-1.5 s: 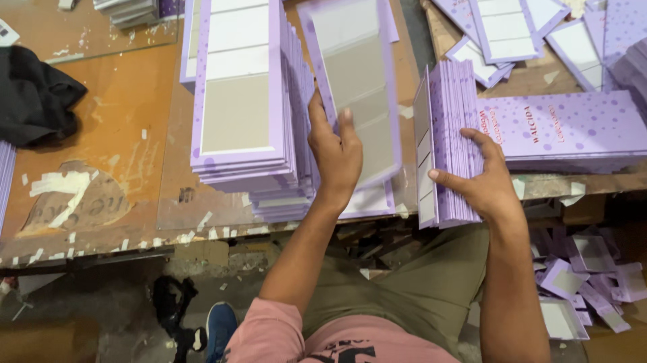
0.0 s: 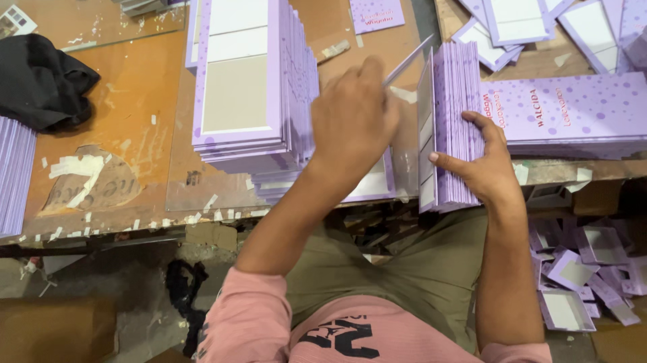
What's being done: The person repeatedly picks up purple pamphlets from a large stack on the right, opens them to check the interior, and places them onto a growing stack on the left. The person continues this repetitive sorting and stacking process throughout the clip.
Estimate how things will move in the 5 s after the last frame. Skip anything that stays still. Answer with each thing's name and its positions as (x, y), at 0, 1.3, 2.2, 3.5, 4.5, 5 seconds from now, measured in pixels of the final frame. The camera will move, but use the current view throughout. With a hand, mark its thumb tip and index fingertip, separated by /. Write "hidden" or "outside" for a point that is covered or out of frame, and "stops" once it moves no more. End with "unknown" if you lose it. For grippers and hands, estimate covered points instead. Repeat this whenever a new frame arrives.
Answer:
purple pamphlet with grey panels: (389, 81) (358, 141) (358, 141) hidden hidden hidden
purple pamphlet with white and grey panels: (427, 131) (424, 132) (414, 116) (355, 134) stops
left hand: (385, 96)/(373, 88) (381, 194)/(387, 200) (414, 178)/(415, 148) (366, 194)/(374, 175) (365, 197)/(376, 177) (384, 135)/(337, 111)
right hand: (434, 159)/(465, 117) (433, 159)/(463, 117) (438, 161)/(463, 117) (440, 144)/(461, 115) (447, 139)/(463, 113) (445, 140)/(460, 115)

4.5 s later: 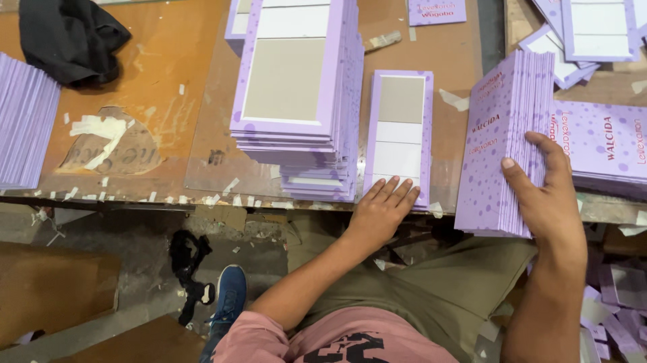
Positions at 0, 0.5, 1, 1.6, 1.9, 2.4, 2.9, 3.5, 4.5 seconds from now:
thick bundle of purple pamphlets: (513, 143) (513, 144) (512, 148) (509, 151) (509, 153) (512, 151) (510, 150) (507, 159) (509, 157)
purple pamphlet with white and grey panels: (399, 138) (397, 139) (396, 137) (413, 133) (431, 134) (433, 132) (425, 127) (463, 34) (418, 128)
left hand: (398, 208)/(414, 189) (432, 146)/(385, 113) (429, 141)/(378, 83) (443, 137)/(387, 87) (447, 115)/(393, 99) (430, 106)/(408, 105) (436, 114)/(418, 106) (445, 73)/(435, 57) (413, 136)/(412, 127)

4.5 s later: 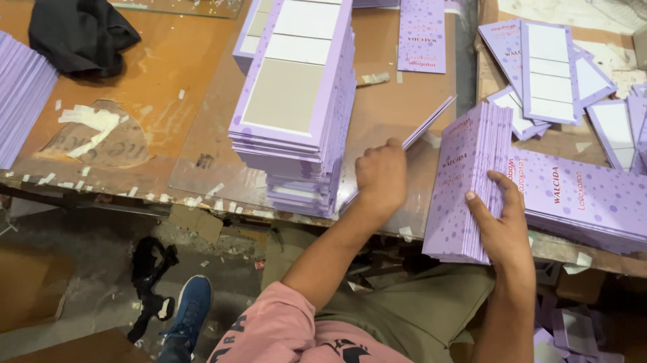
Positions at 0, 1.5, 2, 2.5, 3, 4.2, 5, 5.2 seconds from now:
purple pamphlet with white and grey panels: (399, 149) (443, 114) (414, 116) (384, 159) (381, 160) (375, 206) (381, 214) (394, 207)
left hand: (394, 156)/(394, 148) (408, 156)/(401, 150) (391, 155)/(378, 130) (370, 170)/(355, 149) (419, 183)/(381, 140) (399, 240)/(377, 187) (395, 248)/(370, 187) (388, 226)/(368, 168)

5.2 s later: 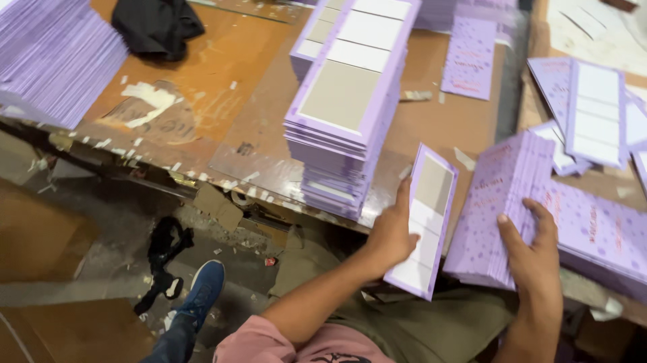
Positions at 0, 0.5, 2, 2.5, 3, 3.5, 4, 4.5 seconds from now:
purple pamphlet with white and grey panels: (425, 220) (444, 179) (425, 182) (477, 143) (469, 147) (416, 179) stops
left hand: (414, 237)/(406, 177) (430, 213)/(426, 182) (408, 191)/(408, 187) (440, 175)/(437, 165) (430, 178)/(427, 169) (402, 181)/(397, 156) (491, 205)/(475, 184) (482, 201)/(465, 182)
right hand: (502, 221)/(526, 204) (500, 222)/(522, 204) (497, 223)/(519, 207) (499, 224)/(522, 207) (495, 225)/(518, 208) (495, 225)/(518, 210) (478, 226)/(521, 206) (476, 227)/(521, 205)

